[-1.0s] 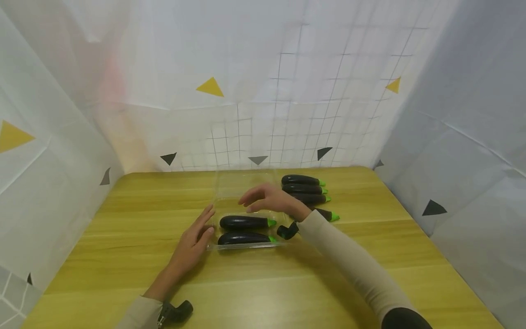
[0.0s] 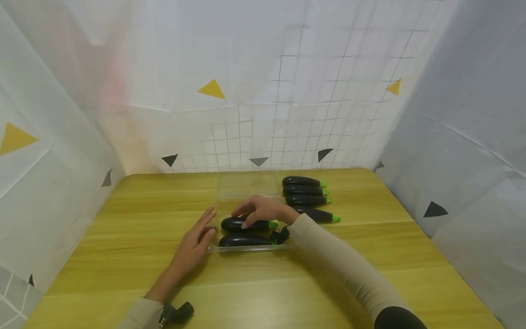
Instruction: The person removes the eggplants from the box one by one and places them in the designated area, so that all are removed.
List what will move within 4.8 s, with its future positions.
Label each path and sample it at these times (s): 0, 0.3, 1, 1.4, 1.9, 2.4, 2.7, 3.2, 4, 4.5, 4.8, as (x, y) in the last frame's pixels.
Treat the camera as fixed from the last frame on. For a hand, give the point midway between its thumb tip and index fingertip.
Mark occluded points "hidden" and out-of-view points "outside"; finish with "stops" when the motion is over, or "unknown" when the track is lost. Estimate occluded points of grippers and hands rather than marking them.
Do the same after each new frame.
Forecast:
dark purple eggplant with green stem: (246, 224) (246, 223) (248, 217) (251, 212) (252, 210) (255, 207) (259, 206) (267, 203) (282, 204) (293, 205) (299, 207)
right hand: (242, 221) (242, 220) (244, 213) (247, 208) (248, 204) (251, 202) (255, 200) (264, 198) (280, 199) (291, 200) (296, 202)

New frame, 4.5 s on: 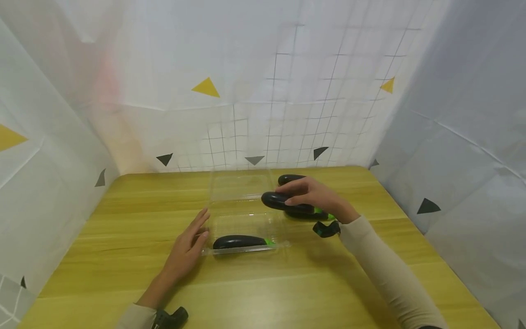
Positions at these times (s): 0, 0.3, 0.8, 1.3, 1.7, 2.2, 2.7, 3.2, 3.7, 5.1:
dark purple eggplant with green stem: (288, 203) (294, 205) (298, 209) (306, 212) (310, 216) (312, 222) stops
right hand: (286, 198) (291, 201) (296, 204) (304, 207) (308, 212) (310, 217) (310, 222) (311, 222) (312, 221) (295, 197)

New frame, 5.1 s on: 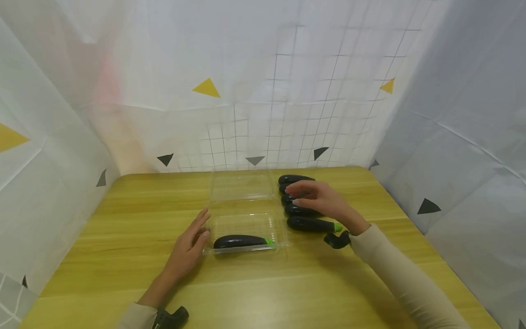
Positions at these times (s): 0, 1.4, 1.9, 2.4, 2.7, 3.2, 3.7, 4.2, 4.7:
dark purple eggplant with green stem: (242, 241) (242, 241) (242, 241) (242, 241) (241, 241) (241, 241) (242, 236) (244, 232) (249, 228)
right hand: (295, 197) (249, 223) (245, 230) (242, 235) (242, 239) (242, 239) (243, 233) (246, 228) (251, 225)

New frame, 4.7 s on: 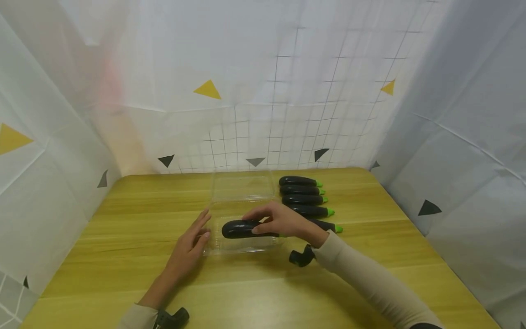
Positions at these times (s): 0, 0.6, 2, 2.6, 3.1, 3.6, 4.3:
dark purple eggplant with green stem: (250, 229) (258, 225) (289, 222) (298, 225) (307, 226) (315, 228) (319, 234)
right hand: (252, 226) (261, 222) (293, 220) (302, 223) (310, 224) (318, 225) (321, 231)

